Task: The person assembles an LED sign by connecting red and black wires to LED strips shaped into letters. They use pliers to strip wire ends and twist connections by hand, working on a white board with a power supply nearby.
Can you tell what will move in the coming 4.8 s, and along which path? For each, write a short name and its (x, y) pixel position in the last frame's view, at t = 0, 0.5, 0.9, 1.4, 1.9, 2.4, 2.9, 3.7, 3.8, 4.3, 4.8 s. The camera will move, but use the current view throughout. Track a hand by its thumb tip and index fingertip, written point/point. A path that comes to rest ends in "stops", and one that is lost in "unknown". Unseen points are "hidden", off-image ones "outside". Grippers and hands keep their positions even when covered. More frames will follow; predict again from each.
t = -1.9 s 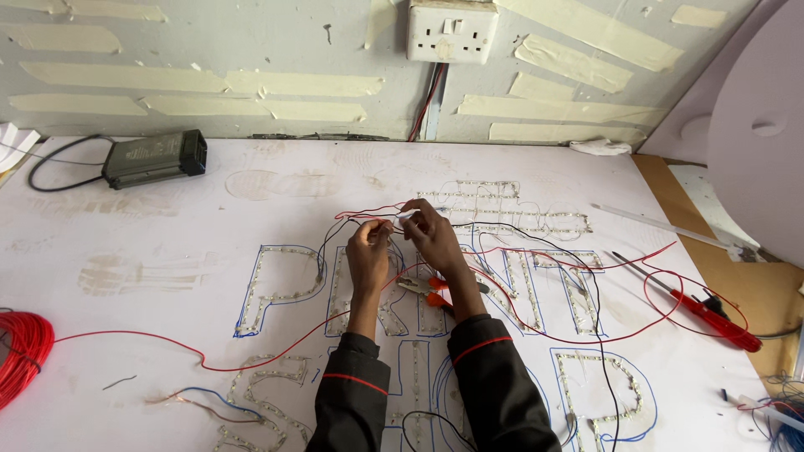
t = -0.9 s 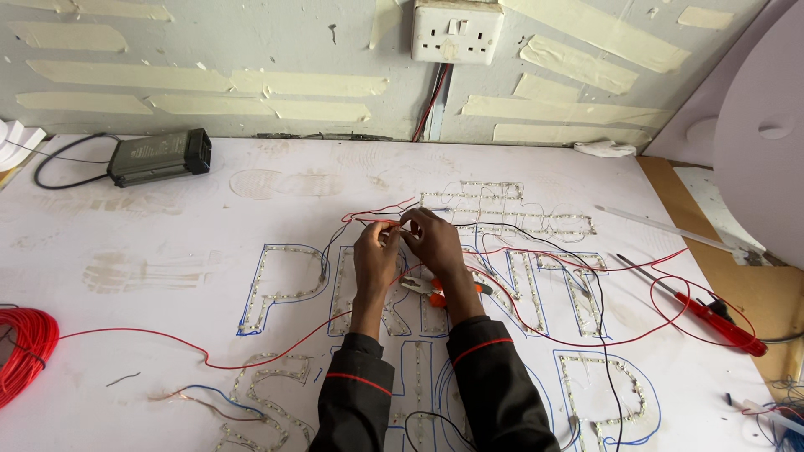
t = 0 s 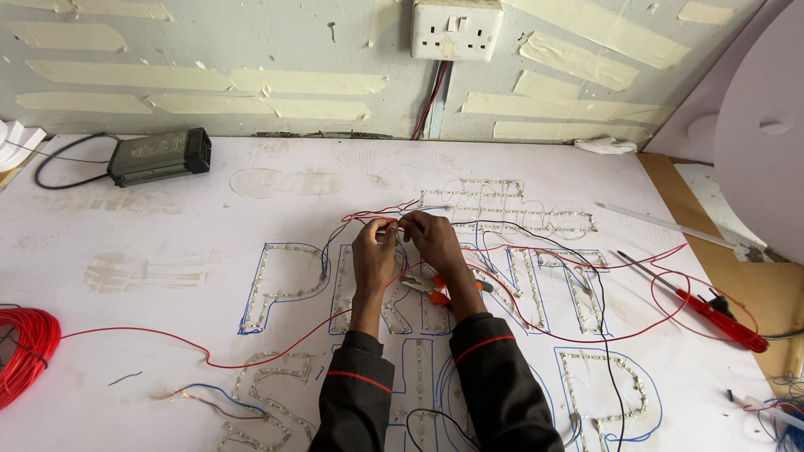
long red wire: (487, 249) (487, 249) (490, 245) (475, 250) (520, 250) (529, 251) (522, 247) (516, 231) stops
left hand: (394, 227)/(394, 226) (400, 230)/(402, 225) (397, 229)/(395, 227) (394, 228)/(395, 247) (436, 250)/(447, 249) (404, 223)/(401, 238) (396, 225)/(394, 223) (370, 219)/(369, 200) (368, 215)/(366, 191) (387, 209)/(386, 182) (397, 201)/(397, 182)
right hand: (403, 222)/(398, 224) (417, 217)/(407, 219) (403, 228)/(396, 222) (453, 235)/(446, 222) (453, 244)/(451, 235) (442, 268)/(447, 250) (451, 244)/(446, 221) (442, 237)/(443, 232) (441, 236)/(442, 230) (442, 231)/(442, 227) (442, 234)/(440, 203)

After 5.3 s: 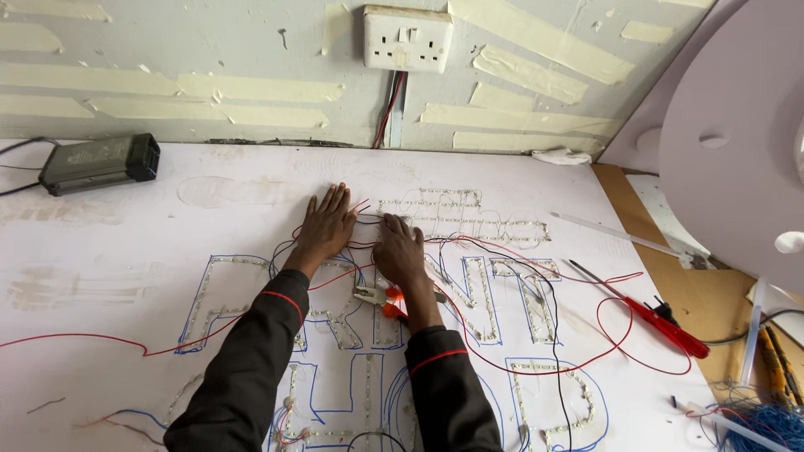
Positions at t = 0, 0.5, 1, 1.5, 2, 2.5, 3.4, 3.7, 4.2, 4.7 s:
long red wire: (465, 239) (463, 240) (465, 241) (476, 255) (472, 252) (471, 253) (475, 254) (475, 256) (463, 260) (455, 251)
long black wire: (550, 282) (550, 282) (550, 282) (550, 282) (550, 282) (550, 282) (558, 298) (554, 303) (548, 306) (544, 302)
left hand: (355, 211)/(349, 192) (362, 213)/(347, 189) (358, 208)/(345, 190) (361, 212)/(346, 192) (360, 210)/(344, 189) (377, 238)/(381, 229) (409, 275)/(406, 257) (386, 262)/(401, 265) (386, 255)/(380, 250) (321, 227)/(350, 231)
right hand: (379, 246)/(379, 222) (381, 244)/(378, 219) (391, 244)/(389, 237) (401, 252)/(400, 248) (397, 248)/(393, 242) (398, 246)/(398, 234) (405, 251)/(400, 237) (407, 250)/(404, 238) (396, 252)/(390, 240) (393, 320)/(409, 292)

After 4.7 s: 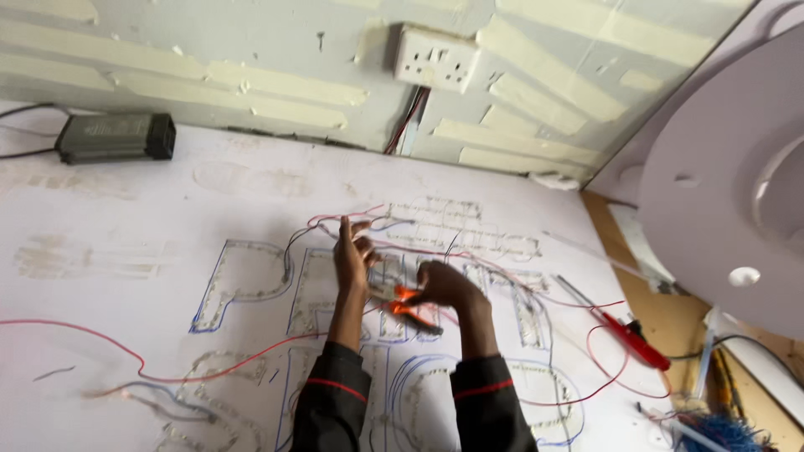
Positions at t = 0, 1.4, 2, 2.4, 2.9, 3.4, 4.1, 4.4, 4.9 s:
orange-handled pliers: (403, 301) (422, 277) (429, 254) (423, 258) (427, 262) (419, 273) (407, 256) (409, 259) (410, 247)
long black wire: (545, 304) (544, 303) (545, 305) (546, 309) (548, 304) (540, 300) (538, 289) (540, 296) (535, 260)
left hand: (345, 218)/(369, 225) (398, 242)/(403, 242) (384, 231)/(388, 242) (395, 237)/(386, 240) (391, 235)/(388, 239) (378, 237)/(386, 236) (380, 234)/(381, 234) (372, 238)/(383, 228) (370, 242)/(376, 232)
right hand: (406, 311)/(420, 287) (427, 287)/(423, 283) (422, 251)/(422, 252) (413, 262)/(412, 258) (418, 269)/(414, 267) (411, 275)/(412, 280) (401, 253)/(405, 260) (403, 268)/(416, 264) (417, 262)/(427, 255)

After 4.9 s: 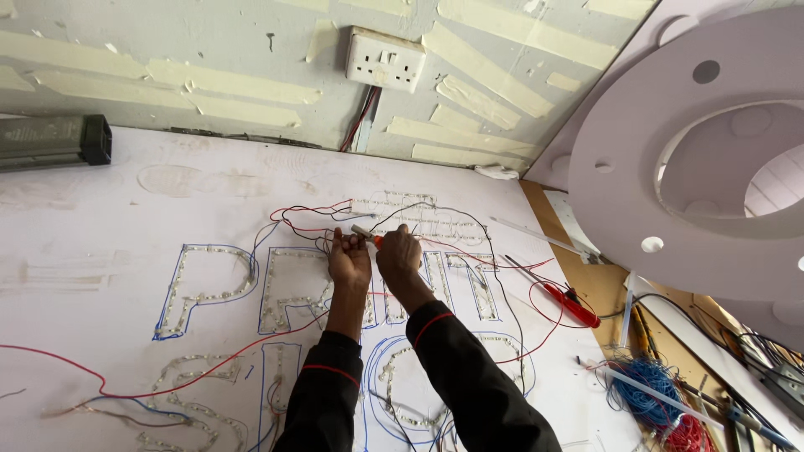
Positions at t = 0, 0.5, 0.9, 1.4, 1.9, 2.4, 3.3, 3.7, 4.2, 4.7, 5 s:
orange-handled pliers: (376, 240) (376, 237) (382, 232) (403, 260) (387, 256) (381, 252) (384, 226) (386, 229) (441, 268) (460, 262) (460, 262)
long black wire: (490, 245) (474, 250) (479, 257) (488, 261) (487, 259) (484, 257) (487, 254) (484, 270) (499, 262) stops
left hand: (334, 238)/(339, 229) (331, 236)/(336, 230) (329, 236)/(335, 231) (351, 241)/(349, 226) (356, 230)/(353, 225) (349, 231)/(340, 234) (344, 225)/(347, 225) (336, 234)/(340, 232) (352, 232)/(359, 237) (321, 236)/(325, 253) (346, 249)/(332, 242)
right hand: (383, 254)/(392, 247) (385, 246)/(385, 245) (385, 238)/(386, 244) (387, 272)/(397, 279) (369, 259)/(378, 271) (356, 262)/(377, 266) (390, 238)/(392, 237) (384, 232)/(385, 238) (410, 268)/(416, 272) (351, 261)/(344, 249) (354, 270)/(356, 267)

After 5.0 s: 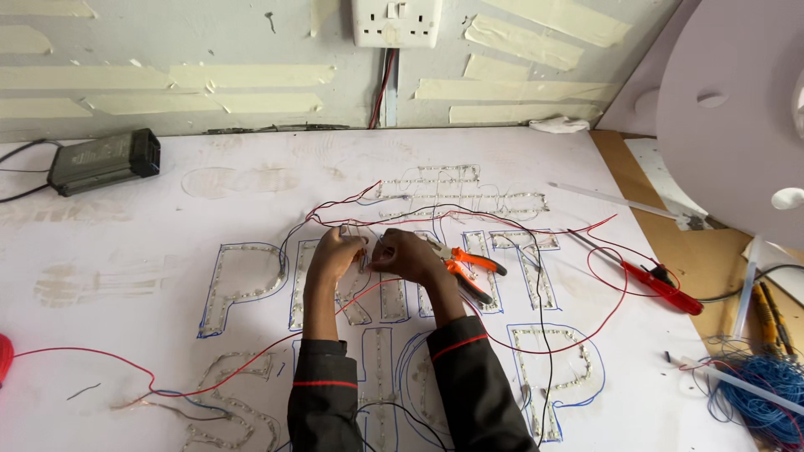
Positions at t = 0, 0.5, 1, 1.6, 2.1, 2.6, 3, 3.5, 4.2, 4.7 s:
left hand: (364, 246)/(354, 238) (358, 240)/(324, 228) (379, 220)/(389, 226) (382, 231)/(388, 237) (378, 230)/(386, 220) (384, 212)/(387, 220) (393, 220)/(389, 219) (384, 225)/(388, 220) (385, 224)/(389, 217) (385, 221)/(383, 222)
right hand: (373, 269)/(375, 264) (412, 208)/(406, 221) (404, 211)/(406, 211) (399, 215)/(400, 210) (399, 210)/(397, 209) (396, 215)/(393, 216) (388, 217)/(393, 217) (395, 213)/(397, 213) (393, 213)/(395, 214) (397, 224)/(395, 213)

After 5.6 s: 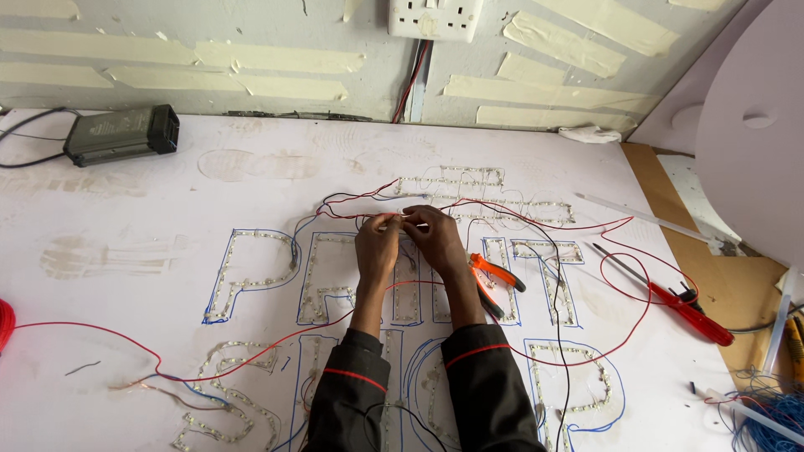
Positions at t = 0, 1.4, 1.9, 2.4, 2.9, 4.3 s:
left hand: (400, 217)/(400, 215) (408, 226)/(403, 221) (412, 228)/(409, 223) (413, 219)/(418, 214) (400, 222)/(404, 223) (413, 221)/(416, 214)
right hand: (401, 224)/(404, 221) (409, 213)/(411, 215) (412, 215)/(414, 214) (422, 206)/(419, 203) (416, 227)/(415, 215) (418, 207)/(419, 210)

